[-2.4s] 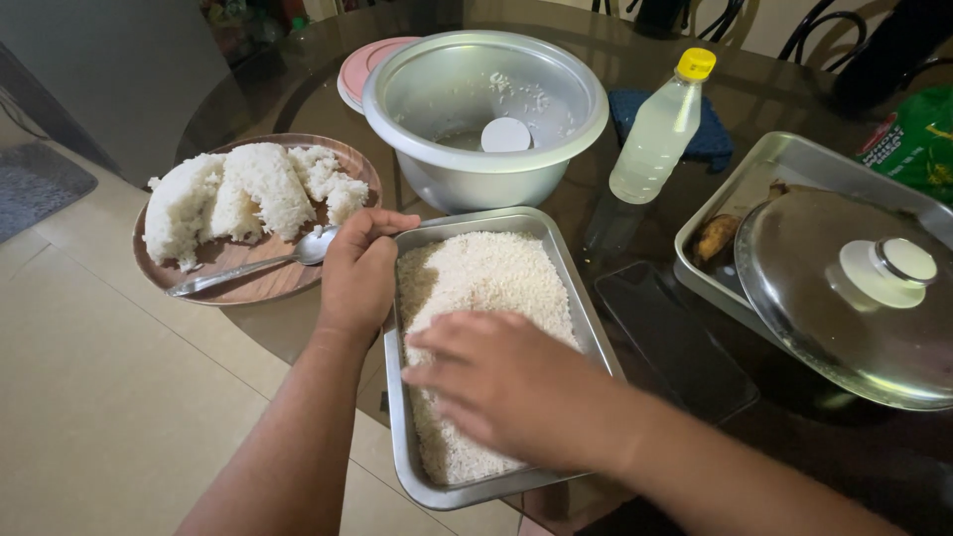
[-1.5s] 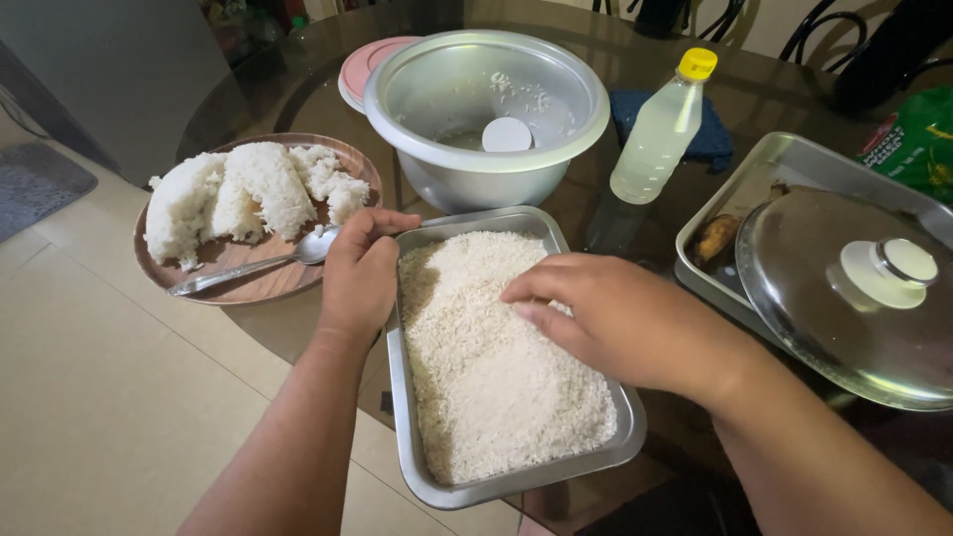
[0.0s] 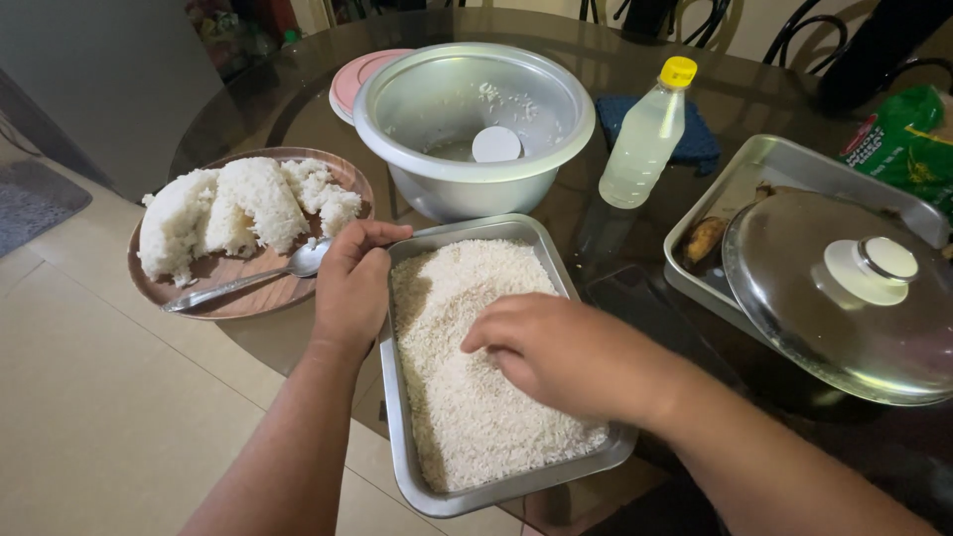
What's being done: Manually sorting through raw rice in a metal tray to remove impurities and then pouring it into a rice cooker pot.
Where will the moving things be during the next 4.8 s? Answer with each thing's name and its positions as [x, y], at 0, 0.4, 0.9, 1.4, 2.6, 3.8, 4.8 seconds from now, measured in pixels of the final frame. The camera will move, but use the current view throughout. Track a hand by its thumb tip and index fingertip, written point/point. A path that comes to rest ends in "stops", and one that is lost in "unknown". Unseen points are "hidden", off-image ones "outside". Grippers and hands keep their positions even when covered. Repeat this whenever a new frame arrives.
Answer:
right hand: [498, 367]/[471, 351] [490, 428]/[457, 421] [552, 320]/[510, 310] [547, 331]/[501, 323] [512, 322]/[484, 328] [525, 305]/[510, 311] [509, 355]/[487, 358]

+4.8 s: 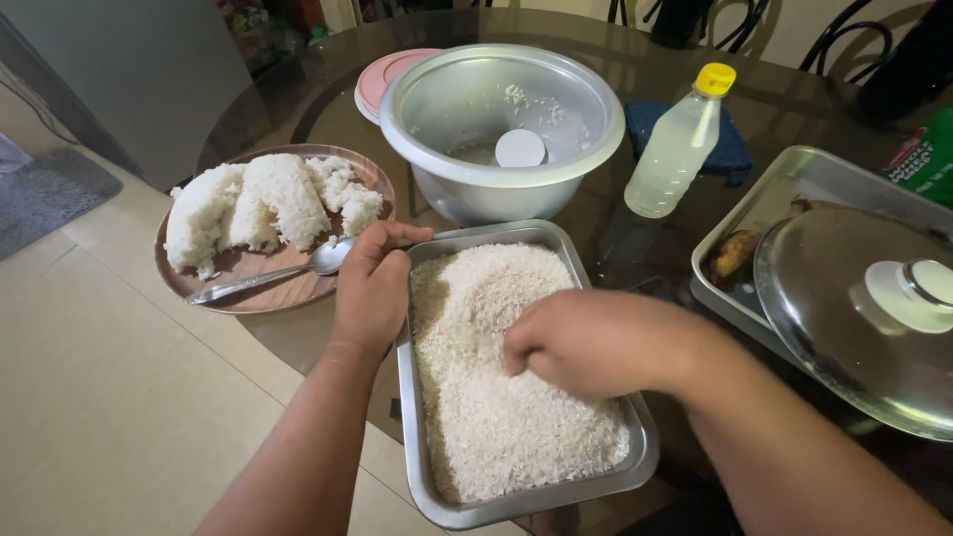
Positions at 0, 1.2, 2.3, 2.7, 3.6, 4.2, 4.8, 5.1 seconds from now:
right hand: [532, 366]/[509, 367] [483, 388]/[441, 383] [527, 356]/[487, 351] [539, 331]/[499, 321] [545, 310]/[495, 293] [525, 326]/[490, 312] [554, 311]/[505, 301] [555, 325]/[504, 319]

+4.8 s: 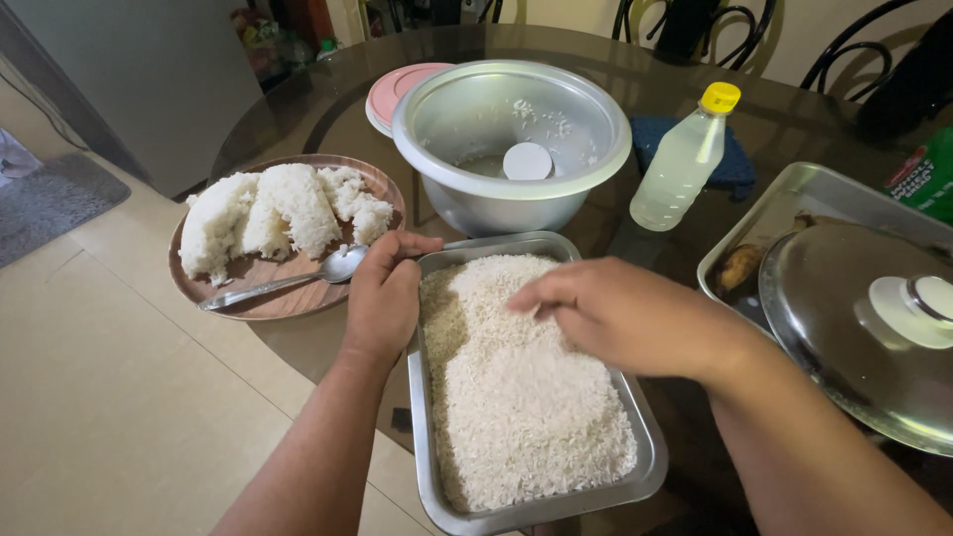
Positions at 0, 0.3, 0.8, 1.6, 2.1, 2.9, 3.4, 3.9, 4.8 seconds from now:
left hand: [411, 268]/[432, 249] [411, 268]/[432, 249] [411, 265]/[431, 246] [409, 267]/[430, 247] [409, 267]/[431, 248] [395, 266]/[405, 231] [399, 264]/[413, 234] stops
right hand: [565, 318]/[516, 308] [564, 332]/[514, 326] [545, 313]/[518, 283] [501, 329]/[462, 322] [540, 322]/[504, 309] [465, 327]/[446, 325] [503, 353]/[467, 353] [562, 325]/[512, 307] [534, 342]/[528, 325]

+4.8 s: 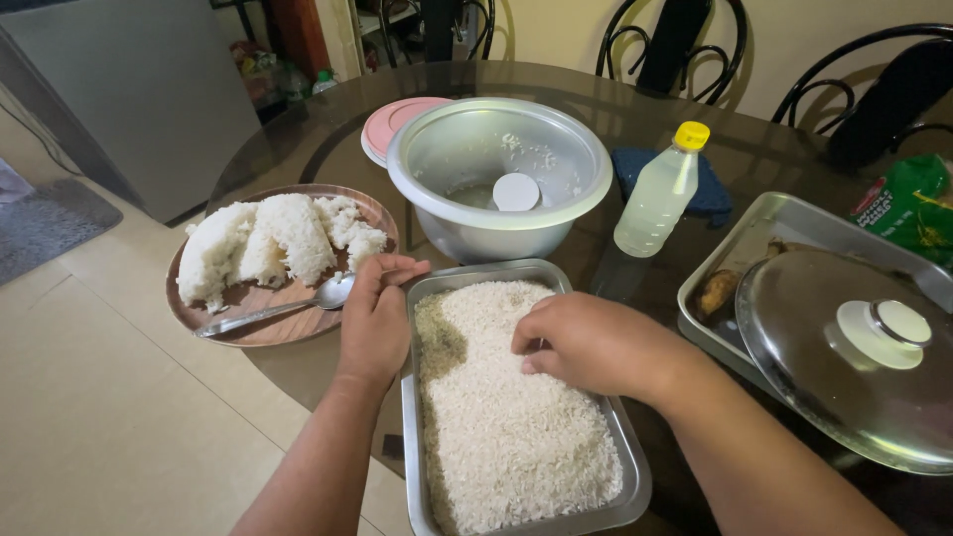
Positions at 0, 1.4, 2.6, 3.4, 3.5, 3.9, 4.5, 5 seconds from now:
right hand: [524, 370]/[518, 352] [529, 363]/[528, 356] [526, 328]/[502, 322] [519, 323]/[496, 330] [526, 319]/[499, 326] [533, 331]/[508, 326] [497, 355]/[496, 369] [524, 344]/[510, 337]

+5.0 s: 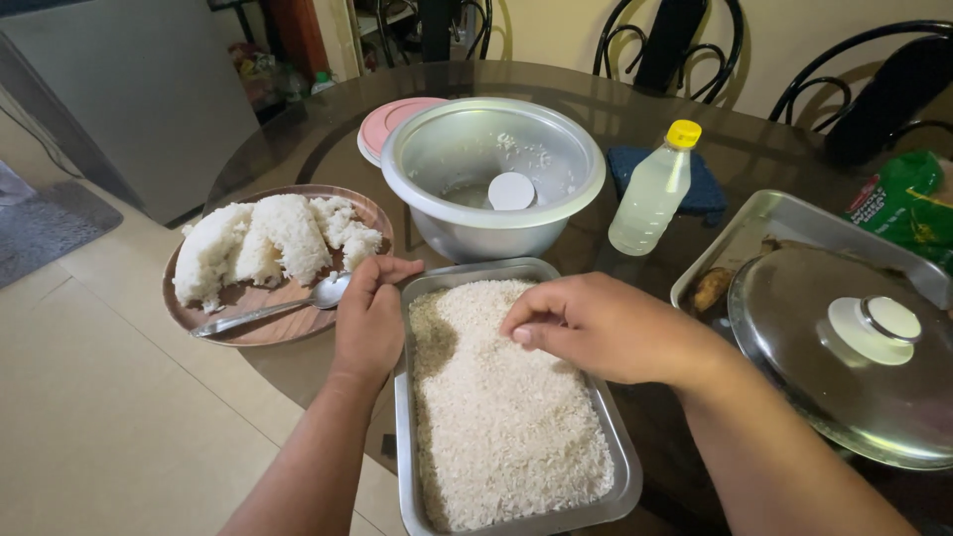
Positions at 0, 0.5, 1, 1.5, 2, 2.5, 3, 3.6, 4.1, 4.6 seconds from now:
right hand: [517, 340]/[504, 333] [516, 412]/[509, 373] [513, 337]/[505, 322] [525, 313]/[495, 291] [521, 331]/[480, 328] [502, 295]/[469, 282] [511, 308]/[474, 310] [521, 313]/[500, 312] [513, 285]/[484, 280] [476, 290]/[444, 292]

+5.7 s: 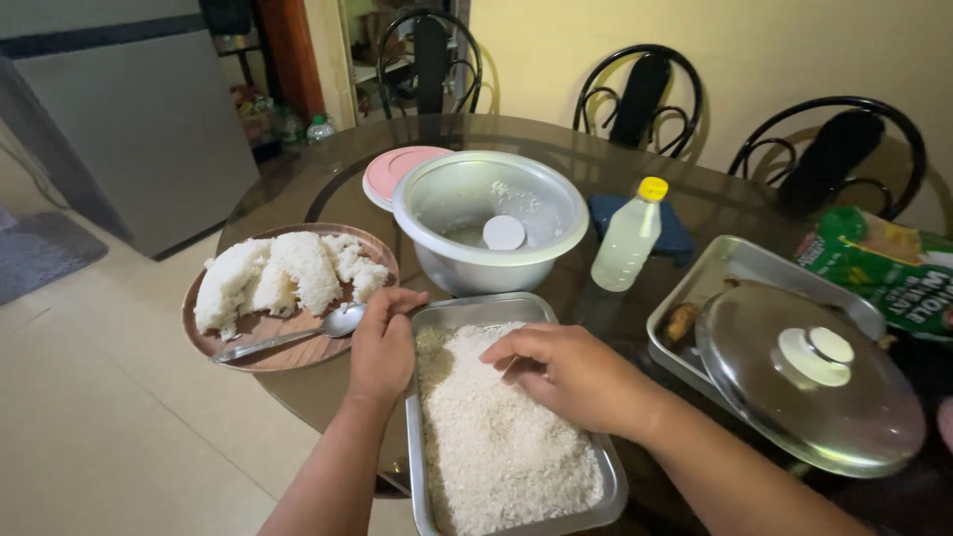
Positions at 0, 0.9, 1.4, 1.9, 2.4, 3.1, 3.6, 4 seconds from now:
rectangular metal tray of raw rice: [509, 412] [525, 448] [545, 448] stops
white plastic rice paddle: [503, 234] [503, 234] [503, 234] [499, 261] [515, 259] [343, 262] [333, 274] [330, 283]
left hand: [399, 319]/[415, 299] [413, 363]/[403, 377] [452, 253]/[433, 253] [496, 290]/[474, 270] [494, 278]/[483, 265] [341, 272]/[323, 295] [339, 283]/[302, 276] [345, 307]/[309, 296]
right hand: [519, 380]/[492, 355] [571, 377]/[577, 383] [580, 365]/[584, 338] [567, 330]/[576, 297] [570, 314]/[575, 283] [570, 344]/[592, 348] outside/[501, 510] unknown

